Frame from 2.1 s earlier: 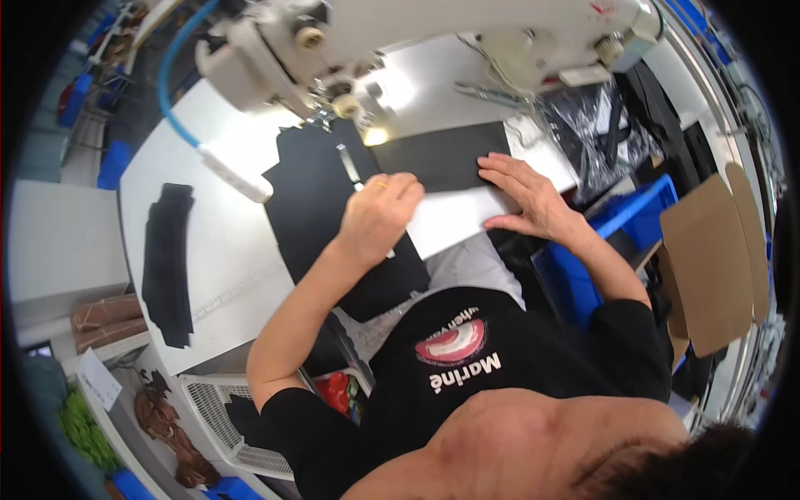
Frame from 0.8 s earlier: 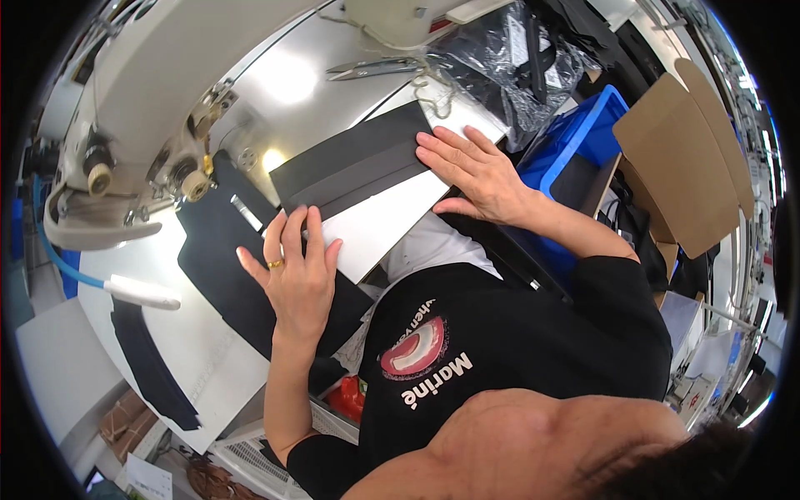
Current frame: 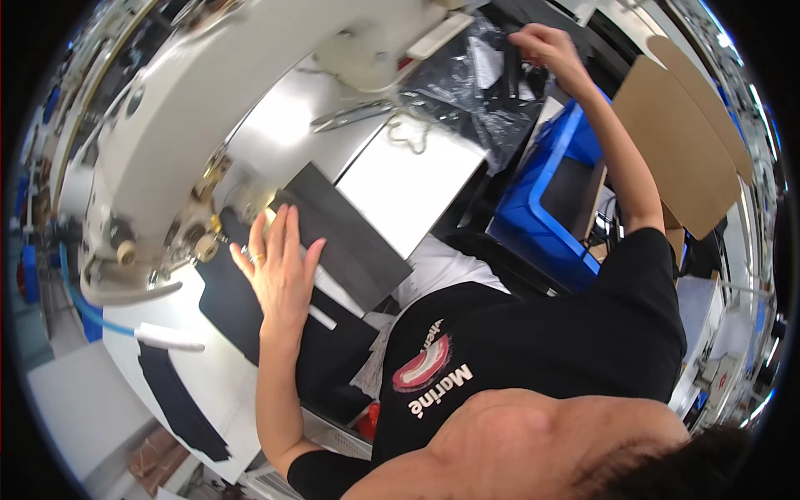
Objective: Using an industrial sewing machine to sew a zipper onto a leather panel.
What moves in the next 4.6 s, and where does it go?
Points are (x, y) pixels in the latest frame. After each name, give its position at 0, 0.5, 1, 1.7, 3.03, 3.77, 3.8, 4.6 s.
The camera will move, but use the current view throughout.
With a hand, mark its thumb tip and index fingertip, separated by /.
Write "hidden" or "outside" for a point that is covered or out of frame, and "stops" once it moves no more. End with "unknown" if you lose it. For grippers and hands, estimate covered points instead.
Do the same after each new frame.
black zipper: (511, 69) (328, 261) (319, 264) (313, 260) (319, 258) (322, 256) (322, 255) (320, 269)
left hand: (317, 243)/(291, 210) (313, 251)/(302, 222) (311, 251)/(309, 228) (302, 244)/(297, 224) (308, 233)/(289, 211) (327, 249)/(292, 215) (327, 249)/(291, 215) (347, 355)/(339, 333)
right hand: (510, 39)/(514, 48) (322, 250)/(342, 253) (332, 220)/(309, 204) (328, 219)/(297, 204) (401, 283)/(388, 281) (319, 224)/(298, 206) (319, 223)/(296, 205) (320, 231)/(297, 214)

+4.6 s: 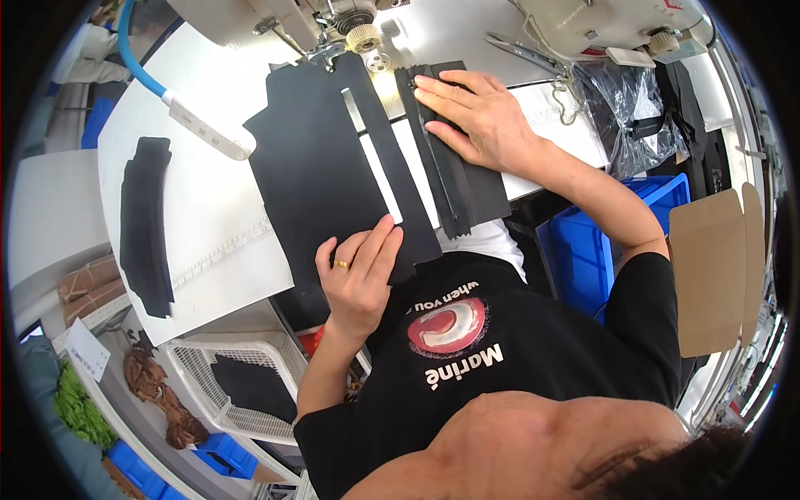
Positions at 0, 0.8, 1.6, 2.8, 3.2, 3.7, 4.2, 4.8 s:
black zipper: (432, 156) (372, 159) stops
left hand: (380, 262)/(391, 234) (376, 275)/(400, 238) (378, 273)/(403, 237) (382, 210)/(373, 176) (364, 142)/(354, 112) (372, 140)/(360, 111) stops
right hand: (431, 126)/(422, 96) (394, 132)/(378, 111) (388, 129)/(378, 109) (386, 127)/(374, 105) (397, 132)/(379, 107) stops

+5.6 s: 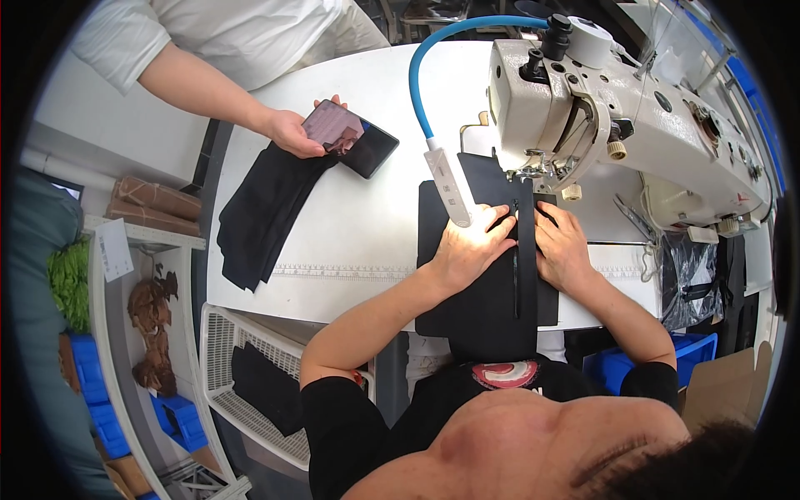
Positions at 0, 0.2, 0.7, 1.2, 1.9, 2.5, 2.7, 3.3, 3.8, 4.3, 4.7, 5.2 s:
left hand: (510, 246)/(513, 219) (510, 246)/(513, 219) (511, 245)/(513, 218) (501, 251)/(502, 220) outside (445, 401)/(463, 367) (491, 416)/(505, 392) (478, 379)/(489, 350) (487, 363)/(495, 337) (464, 370)/(478, 348) (464, 369)/(481, 347) (473, 369)/(487, 349)

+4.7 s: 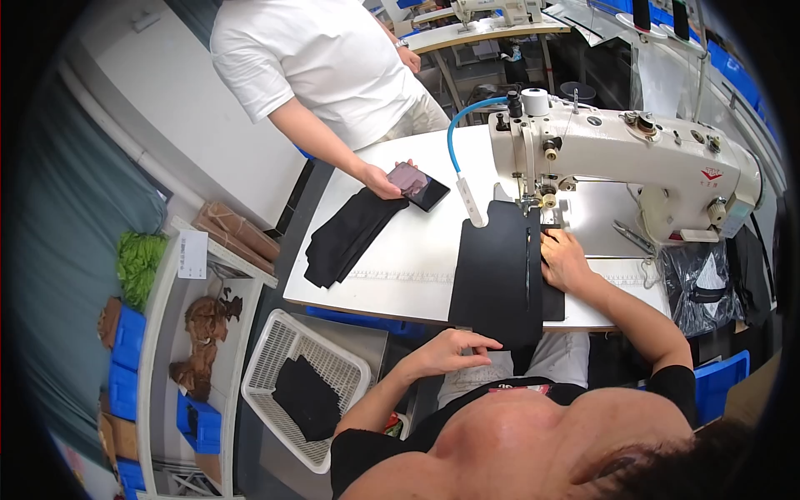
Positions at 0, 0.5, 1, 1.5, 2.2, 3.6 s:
left hand: (485, 363)/(501, 346) (493, 362)/(506, 346) (528, 439)/(551, 440) (557, 474)/(567, 481) outside outside

